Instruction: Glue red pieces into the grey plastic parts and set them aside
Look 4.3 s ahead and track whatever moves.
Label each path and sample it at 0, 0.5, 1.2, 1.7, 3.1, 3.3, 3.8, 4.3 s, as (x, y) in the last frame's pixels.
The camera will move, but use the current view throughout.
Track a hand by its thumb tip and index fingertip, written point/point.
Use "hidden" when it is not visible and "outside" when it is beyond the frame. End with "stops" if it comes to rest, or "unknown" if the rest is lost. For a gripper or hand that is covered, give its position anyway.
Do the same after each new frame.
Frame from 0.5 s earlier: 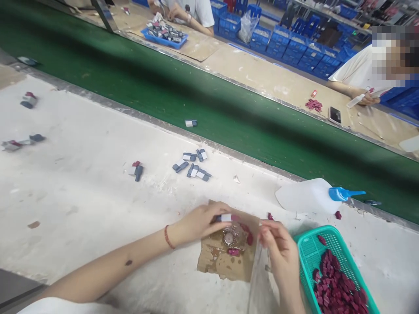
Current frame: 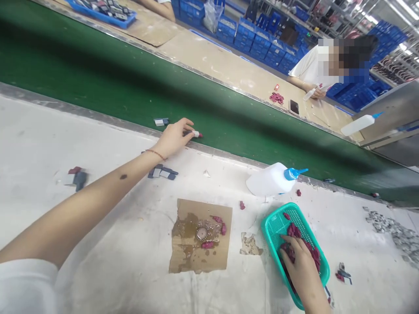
grey plastic part with white band: (195, 133) (206, 139) stops
small red piece: (200, 136) (212, 142) stops
grey plastic part with white band: (162, 122) (174, 126) (190, 203) (181, 204) (186, 216) (188, 223) (190, 227) (191, 230)
small red piece: hidden hidden (234, 228) (199, 231) (211, 223) (211, 224) (201, 226) (200, 230)
left hand: (194, 133)/(194, 127) (179, 127)/(178, 127) (195, 204)/(194, 196) (189, 210)/(193, 195) (189, 218)/(196, 220) (192, 226)/(197, 228) (195, 229)/(196, 234) (195, 233)/(197, 236)
right hand: (283, 247)/(278, 238) (279, 246)/(275, 243) (237, 226)/(238, 229) (203, 230)/(197, 237) (214, 222)/(212, 226) (215, 221)/(214, 224) (205, 223)/(203, 227) (203, 229)/(198, 231)

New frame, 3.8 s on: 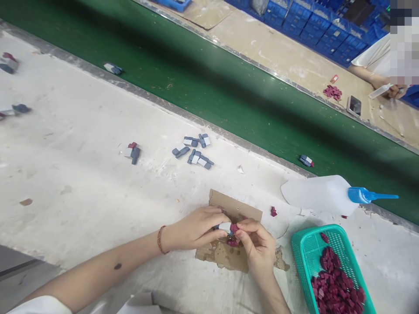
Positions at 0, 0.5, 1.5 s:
grey plastic part with white band: (224, 228) (224, 231) (244, 136)
small red piece: (234, 229) (232, 232) (252, 135)
left hand: (229, 232)/(225, 233) (227, 235)/(226, 236) (234, 138)/(241, 132)
right hand: (239, 228)/(235, 231) (236, 233)/(229, 232) (324, 243)/(317, 240)

